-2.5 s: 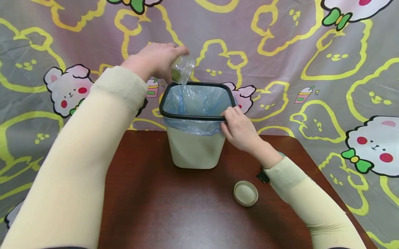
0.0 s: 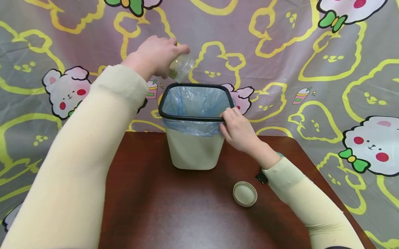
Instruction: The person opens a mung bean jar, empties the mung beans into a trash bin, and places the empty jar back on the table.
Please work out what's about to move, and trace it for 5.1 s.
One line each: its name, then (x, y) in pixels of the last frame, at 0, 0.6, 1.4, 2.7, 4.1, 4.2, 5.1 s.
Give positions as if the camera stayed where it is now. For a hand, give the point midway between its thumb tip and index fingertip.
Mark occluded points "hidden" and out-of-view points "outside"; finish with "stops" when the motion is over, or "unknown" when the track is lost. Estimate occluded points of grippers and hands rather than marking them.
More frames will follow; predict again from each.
clear open jar: (180, 66) (183, 69) (183, 70) (182, 68) (175, 50) (174, 52) (173, 66)
left hand: (176, 63) (179, 67) (180, 61) (179, 63) (175, 52) (174, 54) (171, 65)

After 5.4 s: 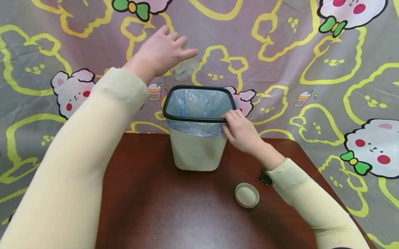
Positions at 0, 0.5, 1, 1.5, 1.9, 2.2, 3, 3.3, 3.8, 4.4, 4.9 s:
clear open jar: (184, 66) (187, 76) (190, 77) (188, 73) (188, 67) (189, 62) (160, 51) (151, 59) (133, 108) (139, 137) (135, 164)
left hand: (182, 57) (188, 66) (189, 68) (190, 65) (187, 65) (187, 63) (161, 53) (155, 62) (139, 106) (144, 139) (135, 166)
right hand: (223, 122) (223, 122) (223, 122) (224, 122) (223, 122) (224, 122) (224, 122) (224, 123) (223, 121) (231, 123) (239, 127)

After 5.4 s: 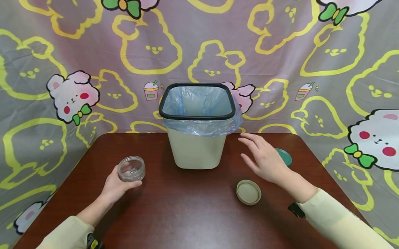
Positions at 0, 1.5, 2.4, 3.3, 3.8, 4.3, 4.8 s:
clear open jar: (132, 170) (129, 179) stops
left hand: (134, 173) (125, 181) (149, 169) (183, 172) unknown
right hand: (240, 146) (246, 164) (258, 159) (273, 152) (273, 154) (275, 156) (273, 158)

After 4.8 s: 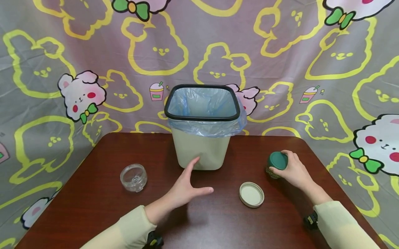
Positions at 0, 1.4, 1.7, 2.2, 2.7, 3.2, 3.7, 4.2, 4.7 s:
mung bean jar with green lid: (278, 165) (246, 171) (240, 173) (232, 174) (221, 177) (219, 176) (218, 175) (216, 175) (215, 179)
left hand: (206, 173) (225, 172) (225, 174) (223, 178) (220, 183) (217, 181) (217, 181) (216, 182) (218, 187)
right hand: (277, 160) (246, 167) (241, 168) (234, 172) (222, 174) (217, 173) (218, 172) (216, 169) (214, 173)

